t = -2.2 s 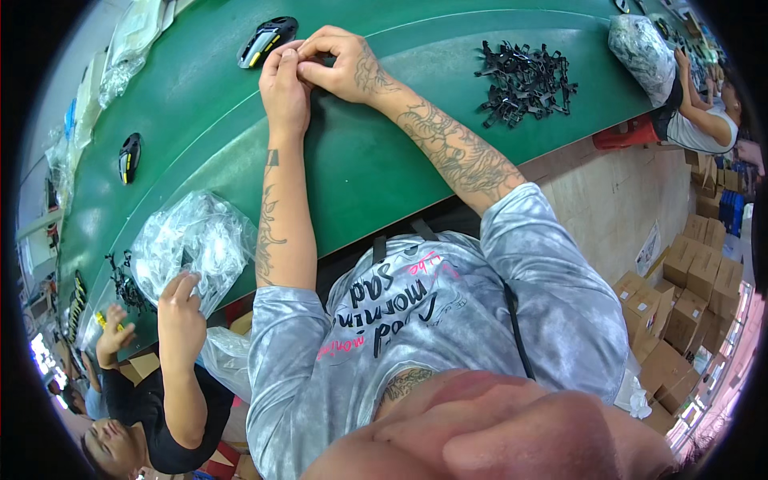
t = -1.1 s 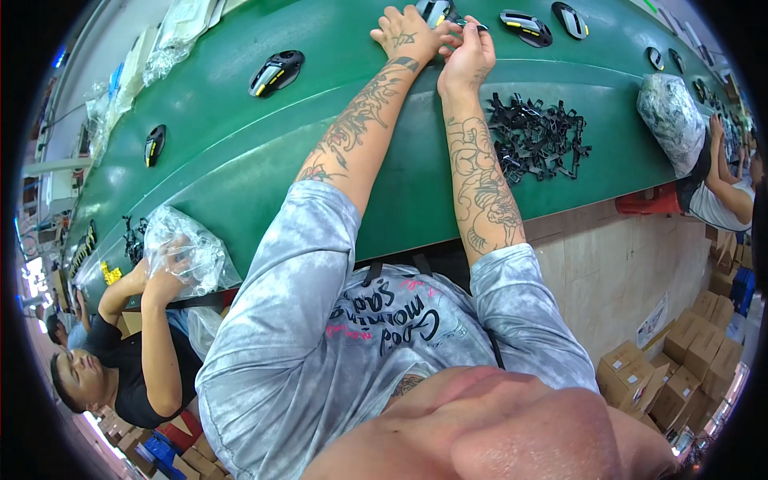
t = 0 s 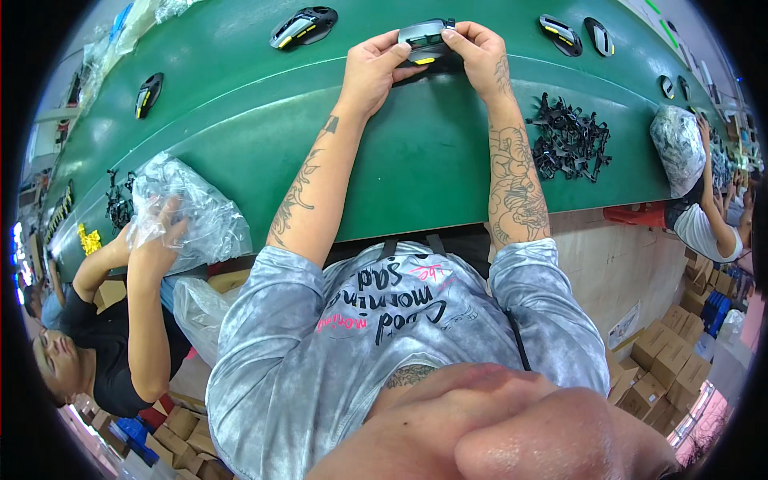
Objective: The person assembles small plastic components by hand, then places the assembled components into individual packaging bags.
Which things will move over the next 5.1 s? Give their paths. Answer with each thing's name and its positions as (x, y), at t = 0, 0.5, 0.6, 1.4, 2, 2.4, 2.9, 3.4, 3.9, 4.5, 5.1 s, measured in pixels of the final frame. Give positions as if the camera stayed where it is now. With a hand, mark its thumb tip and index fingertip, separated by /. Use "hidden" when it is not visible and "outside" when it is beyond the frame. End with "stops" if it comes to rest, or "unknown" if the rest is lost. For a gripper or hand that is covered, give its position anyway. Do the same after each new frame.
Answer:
black and silver mouse shell with yellow buttons: (426, 46) (424, 45) (424, 45) (421, 37) (420, 51) (373, 34) (338, 13) stops
black and silver mouse shell with yellow buttons: (560, 35) (560, 35) (560, 35) (560, 35) (560, 35) (560, 35) (530, 35) (450, 54) (404, 40) (400, 61) (397, 62)
small black plastic insert: hidden hidden hidden hidden hidden hidden (552, 107) (551, 88) (588, 72) (443, 28) (401, 65)
left hand: (407, 43)/(414, 30) (410, 40)/(414, 30) (410, 40)/(414, 30) (393, 39)/(401, 30) (427, 71)/(417, 29) (380, 47)/(364, 19) (527, 43)/(530, 11) (453, 78)/(434, 33) (389, 54)/(384, 24) (385, 54)/(391, 37) (372, 53)/(389, 36)
right hand: (443, 32)/(443, 36) (440, 28)/(442, 31) (441, 28)/(445, 31) (424, 39)/(435, 15) (425, 24)/(438, 24) (476, 16)/(476, 18) (549, 108)/(558, 101) (553, 81)/(557, 80) (594, 55)/(599, 47) (420, 33)/(424, 26) (408, 71)/(404, 63)

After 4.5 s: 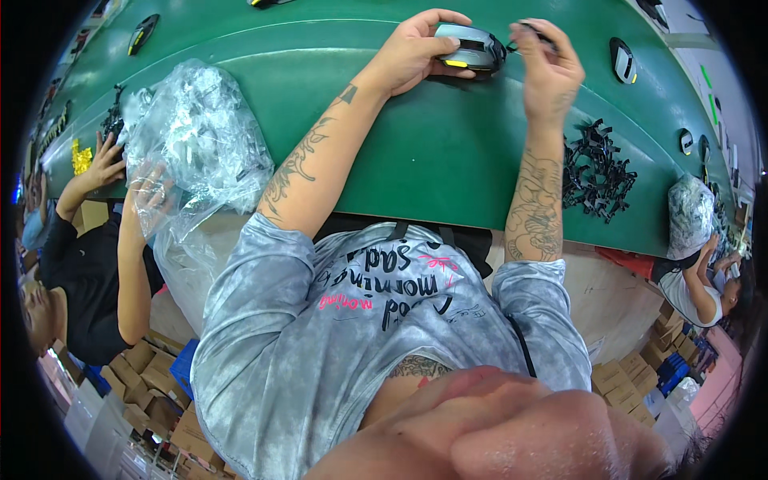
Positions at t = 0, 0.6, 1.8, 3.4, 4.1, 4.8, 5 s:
black and silver mouse shell with yellow buttons: (469, 49) (470, 50) (477, 52) (433, 20) outside stops
black and silver mouse shell with yellow buttons: (623, 60) (623, 60) (623, 60) (623, 60) (593, 35) (479, 81) (458, 77)
small black plastic insert: (529, 36) (474, 55) (471, 52) hidden hidden hidden hidden
left hand: (459, 37)/(469, 23) (446, 32)/(466, 20) (460, 42)/(467, 25) (406, 29)/outside (593, 64)/(605, 34) (465, 97)/(483, 56) (467, 87)/(462, 33)
right hand: (505, 31)/(510, 26) (480, 64)/(476, 54) (480, 42)/(502, 28) (484, 32)/(497, 27) (612, 70)/(615, 72) (608, 64)/(611, 65) (624, 78)/(628, 79)

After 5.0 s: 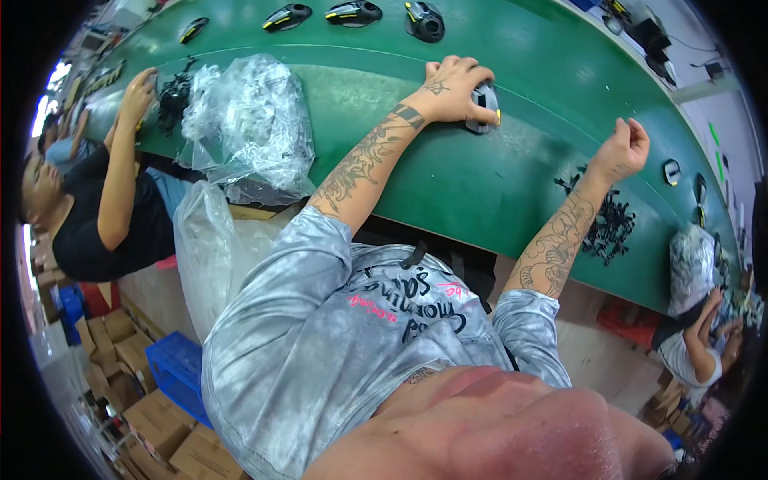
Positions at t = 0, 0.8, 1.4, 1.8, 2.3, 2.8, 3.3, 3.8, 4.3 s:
black and silver mouse shell with yellow buttons: (482, 107) (490, 104) (493, 109) (492, 116) (497, 93) (493, 77) (496, 77) (490, 93) (494, 92)
small black plastic insert: hidden (605, 179) (626, 174) (626, 186) (621, 145) (527, 74) (524, 88) (510, 80) (511, 91)
left hand: (490, 126)/(492, 81) (494, 95)/(494, 60) (482, 83)/(493, 65) (479, 101)/(494, 89) (481, 86)/(493, 77) (485, 74)/(497, 69) (472, 54)/(491, 59) (486, 78)/(495, 74) (482, 83)/(492, 72)
right hand: (624, 123)/(628, 125) (612, 180)/(616, 185) (637, 171)/(634, 172) (636, 180)/(636, 181) (639, 145)/(636, 141) (557, 79)/(541, 71) (537, 81)/(536, 74) (503, 86)/(515, 64) (503, 90)/(508, 73)

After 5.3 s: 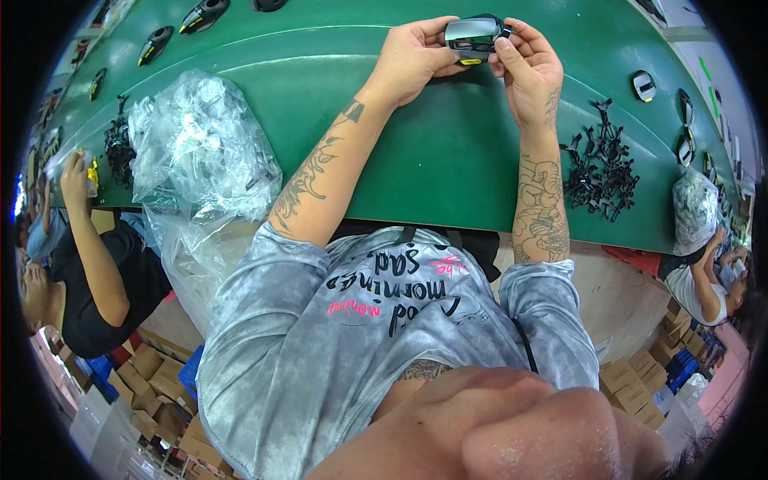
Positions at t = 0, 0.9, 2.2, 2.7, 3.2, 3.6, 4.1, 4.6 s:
black and silver mouse shell with yellow buttons: (474, 38) (478, 40) (481, 106) outside stops
black and silver mouse shell with yellow buttons: (643, 85) (643, 85) (643, 85) (646, 88) (648, 91) (650, 93) (596, 52) (513, 51)
small black plastic insert: hidden hidden hidden hidden hidden hidden (631, 79) (506, 48)
left hand: (455, 52)/(458, 23) (462, 44)/(462, 24) (438, 111)/(448, 61) (403, 30)/(408, 12) (428, 40)/(436, 36) (586, 50)/(582, 30) (573, 49)/(570, 24) (488, 51)/(490, 24)
right hand: (499, 40)/(502, 22) (472, 44)/(501, 15) (526, 30)/(520, 34) (525, 35)/(528, 33) (593, 90)/(602, 96) (622, 75)/(634, 75) (626, 75)/(631, 71) (532, 47)/(536, 26)

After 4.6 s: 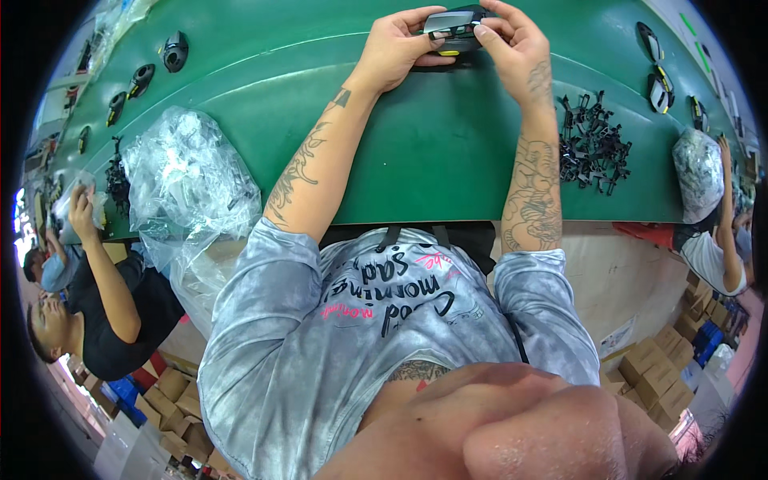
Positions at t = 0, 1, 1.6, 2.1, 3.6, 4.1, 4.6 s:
black and silver mouse shell with yellow buttons: (457, 31) (475, 33) (461, 26) (472, 75) outside stops
black and silver mouse shell with yellow buttons: (660, 90) (660, 90) (660, 90) (660, 90) (649, 89) outside (435, 64)
left hand: (444, 38)/(444, 11) (448, 26)/(449, 8) (444, 28)/(444, 4) (459, 93)/(462, 37) (636, 93)/(643, 76) outside (431, 62)/(434, 38)
right hand: (485, 25)/(488, 2) (467, 28)/(504, 11) (464, 25)/outside (530, 17)/(526, 13) (564, 21)/(557, 13) (533, 9)/(532, 6) (637, 71)/(642, 72)

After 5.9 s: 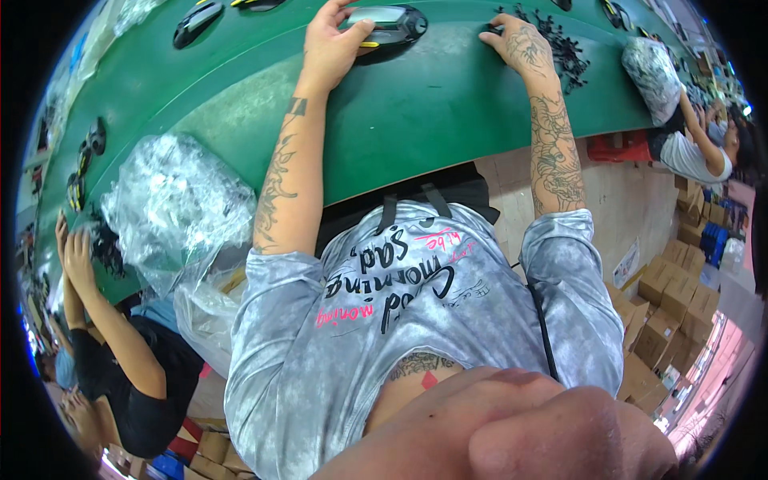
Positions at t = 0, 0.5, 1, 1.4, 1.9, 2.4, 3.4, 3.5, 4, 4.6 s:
black and silver mouse shell with yellow buttons: (383, 28) (376, 17) (376, 10) (374, 6) (385, 11) (364, 11) outside stops
black and silver mouse shell with yellow buttons: (613, 13) (613, 13) (613, 13) (613, 13) (613, 13) (613, 13) (613, 13) (613, 13) outside hidden
small black plastic insert: (493, 29) outside (380, 8) (379, 6) hidden hidden hidden hidden hidden hidden
left hand: (368, 25)/outside (357, 25)/(352, 1) (364, 28)/(360, 1) (362, 23)/outside (369, 21)/(367, 1) (376, 29)/outside (323, 23)/(325, 10) (371, 35)/(377, 27) outside outside
right hand: (486, 28)/(499, 21) outside outside outside (374, 12)/outside (382, 3)/outside outside outside outside outside

